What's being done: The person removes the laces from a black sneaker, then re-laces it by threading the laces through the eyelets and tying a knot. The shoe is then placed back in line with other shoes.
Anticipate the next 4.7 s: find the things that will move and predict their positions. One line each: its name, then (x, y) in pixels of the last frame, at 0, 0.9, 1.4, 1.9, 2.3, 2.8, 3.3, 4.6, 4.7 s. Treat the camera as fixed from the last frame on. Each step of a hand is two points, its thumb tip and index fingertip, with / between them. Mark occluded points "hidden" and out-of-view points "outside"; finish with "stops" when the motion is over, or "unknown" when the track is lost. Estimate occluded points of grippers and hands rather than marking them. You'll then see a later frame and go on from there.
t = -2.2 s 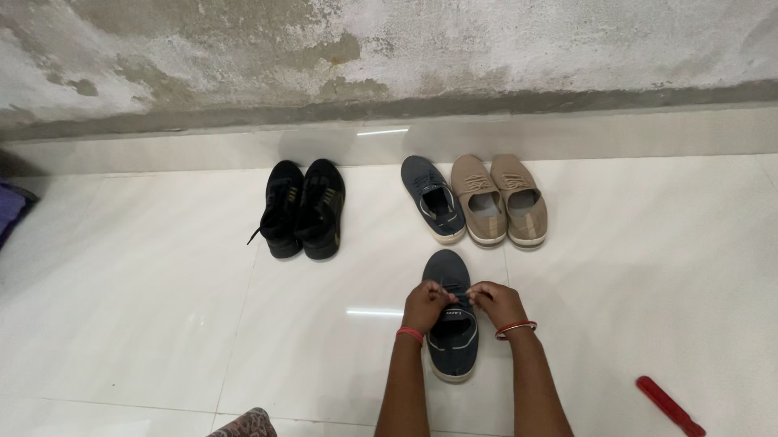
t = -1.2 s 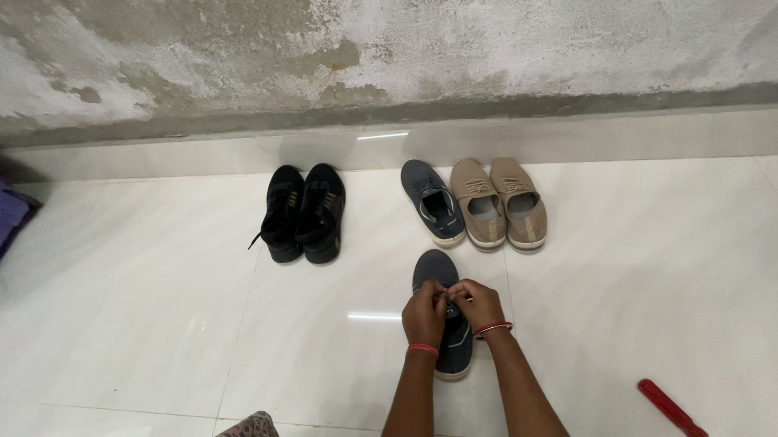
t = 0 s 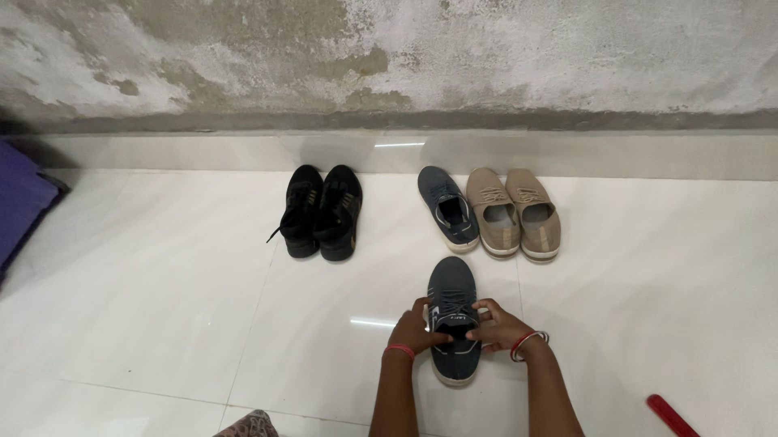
blue-gray sneaker: (453, 320) (408, 216) (405, 192) (420, 223) stops
black sneaker with gold stripes: (338, 212) (349, 203) (390, 261) (467, 310) (479, 320) (483, 324) (483, 326) (487, 332) (482, 327)
black shoelace: hidden hidden (385, 261) (462, 306) (478, 309) stops
left hand: (448, 345)/(428, 302) (369, 245)/(344, 226) (411, 308)/(406, 313) (472, 361)/(470, 363) (488, 358)/(481, 346) (470, 348)/(462, 320) (468, 348)/(460, 322) (473, 333)/(469, 327) (471, 329)/(467, 315)
right hand: (469, 336)/(474, 308) (413, 283)/(424, 256) (422, 261)/(425, 253) (475, 305)/(476, 302) (492, 308)/(492, 299) (489, 292)/(492, 296) (488, 297)/(492, 298) (513, 285)/(511, 282) (513, 301)/(511, 300)

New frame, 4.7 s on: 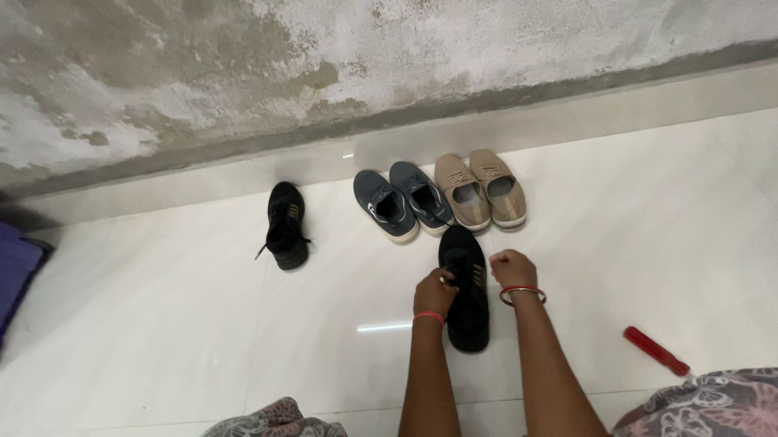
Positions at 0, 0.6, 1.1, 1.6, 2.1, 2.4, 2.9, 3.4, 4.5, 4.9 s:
black shoelace: (463, 273) (456, 265) (448, 249) (446, 279) (483, 281) (480, 280) (467, 286) (474, 279) (495, 255) (519, 256)
left hand: (456, 293)/(449, 282) (461, 291)/(454, 282) (458, 284)/(455, 288) (454, 288)/(450, 287) (380, 250)/(372, 251) (415, 247)/(382, 231) (448, 286)/(447, 275) (442, 285)/(445, 275) (441, 288)/(445, 278) (445, 291)/(454, 278)
right hand: (488, 261)/(487, 262) (457, 256)/(457, 259) (470, 282)/(473, 277) (468, 270)/(470, 267) (577, 212)/(592, 205) (506, 239)/(504, 241) (463, 291)/(462, 282) (477, 271)/(479, 268) (506, 240)/(504, 240) (458, 278)/(464, 267)

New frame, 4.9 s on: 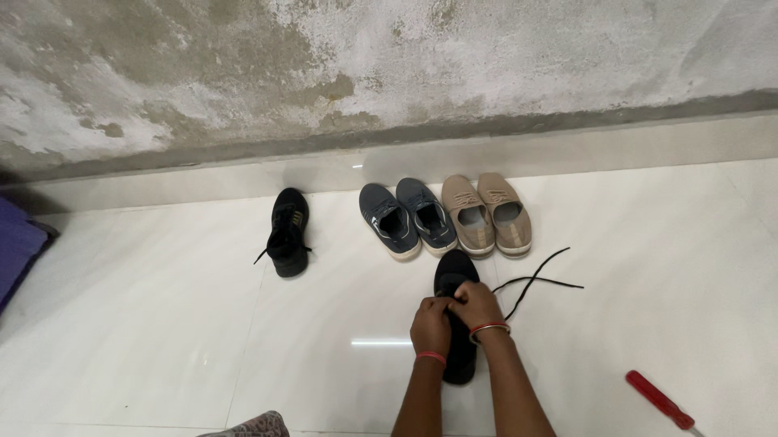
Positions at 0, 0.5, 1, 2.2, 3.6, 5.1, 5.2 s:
black shoelace: (517, 286) (515, 288) (511, 294) (441, 309) (461, 310) (535, 322) (539, 327)
left hand: (440, 315)/(449, 303) (427, 299)/(423, 290) (452, 313)/(452, 310) (371, 289)/(343, 282) (431, 312)/(432, 308) (426, 296)/(427, 288) (435, 299)/(434, 285)
right hand: (453, 303)/(461, 292) (461, 324)/(468, 302) (468, 317)/(473, 303) (462, 316)/(464, 301) (457, 311)/(461, 279) (451, 330)/(455, 304) (459, 327)/(465, 306)

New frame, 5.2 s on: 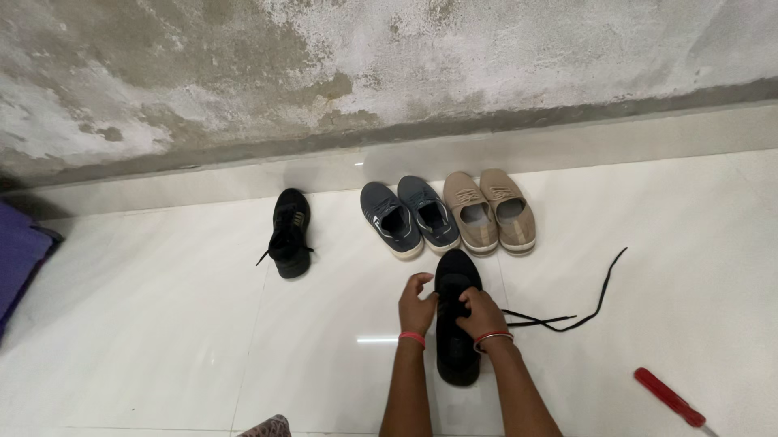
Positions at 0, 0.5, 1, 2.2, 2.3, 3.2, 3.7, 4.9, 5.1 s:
black shoelace: (540, 322) (510, 304) (524, 307) (501, 305) (516, 307) (522, 309) (522, 302) (414, 290) (410, 283)
left hand: (434, 294)/(432, 279) (402, 283)/(406, 278) (440, 299)/(436, 298) (434, 306)/(434, 295) (433, 306)/(433, 295) (439, 311)/(441, 288) (407, 287)/(397, 276) (342, 289)/(343, 289) (377, 291)/(356, 284)
right hand: (459, 322)/(464, 300) (469, 310)/(472, 300) (470, 307)/(471, 300) (453, 297)/(457, 292) (470, 281)/(472, 280) (494, 284)/(507, 277) (461, 304)/(462, 289) (468, 304)/(467, 289) (459, 300)/(453, 284)

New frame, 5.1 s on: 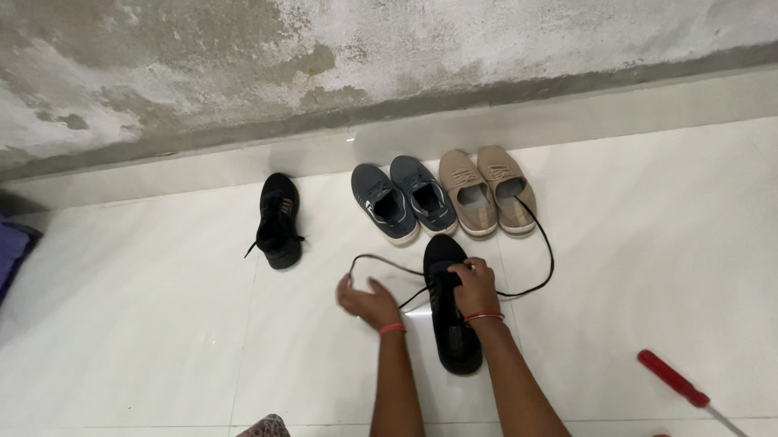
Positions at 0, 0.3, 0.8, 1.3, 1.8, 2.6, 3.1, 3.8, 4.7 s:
black shoelace: (407, 271) (436, 279) (438, 281) (487, 272) (521, 260) (512, 270) (494, 277) (474, 268) (446, 273)
left hand: (372, 280)/(351, 274) (446, 294)/(435, 274) (438, 288)/(436, 281) (434, 290)/(428, 281) (434, 289)/(426, 280) (434, 287)/(439, 283) (402, 275)/(395, 259) (427, 273)/(416, 263) (398, 285)/(406, 284)
right hand: (459, 286)/(452, 270) (463, 269)/(460, 269) (452, 282)/(453, 275) (453, 280)/(456, 268) (564, 252)/(571, 242) (487, 262)/(500, 249) (458, 291)/(462, 284) (461, 291)/(463, 285) (457, 284)/(463, 279)

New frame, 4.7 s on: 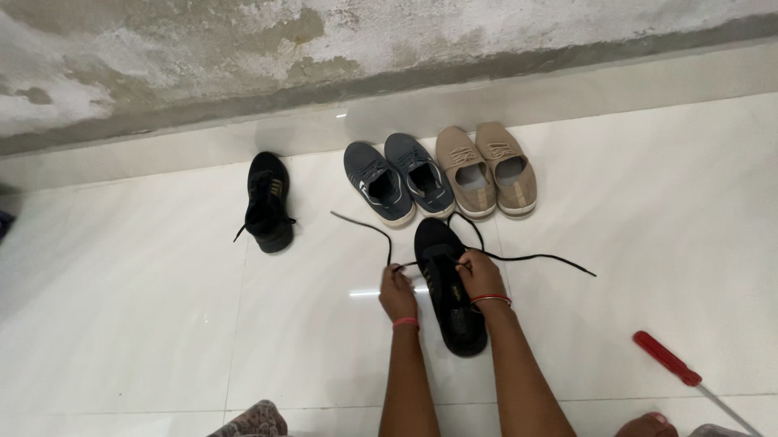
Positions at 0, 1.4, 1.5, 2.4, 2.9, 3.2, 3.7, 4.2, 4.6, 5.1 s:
black sneaker with gold stripes: (450, 286) (466, 283) (465, 281) (471, 310) (471, 310) (471, 310) (471, 310) (462, 298) (469, 294) (472, 297)
black shoelace: (445, 255) (287, 265) (273, 260) (344, 277) (447, 261) (514, 245) (606, 263) (597, 266) (600, 265) (594, 258)
left hand: (396, 268)/(403, 267) (200, 296)/(223, 282) (189, 281)/(213, 272) (260, 255)/(289, 253) (448, 262)/(458, 249) (431, 258)/(446, 241) (484, 266)/(486, 263) (492, 296)/(466, 266) (480, 299)/(468, 278) (463, 283)/(464, 278)
right hand: (457, 266)/(463, 261) (482, 262)/(486, 260) (481, 259)/(486, 256) (417, 246)/(422, 275) (476, 285)/(471, 226) (552, 227)/(546, 217) (528, 263)/(532, 221) (536, 224)/(540, 233) (509, 253)/(502, 253) (498, 266)/(491, 261)

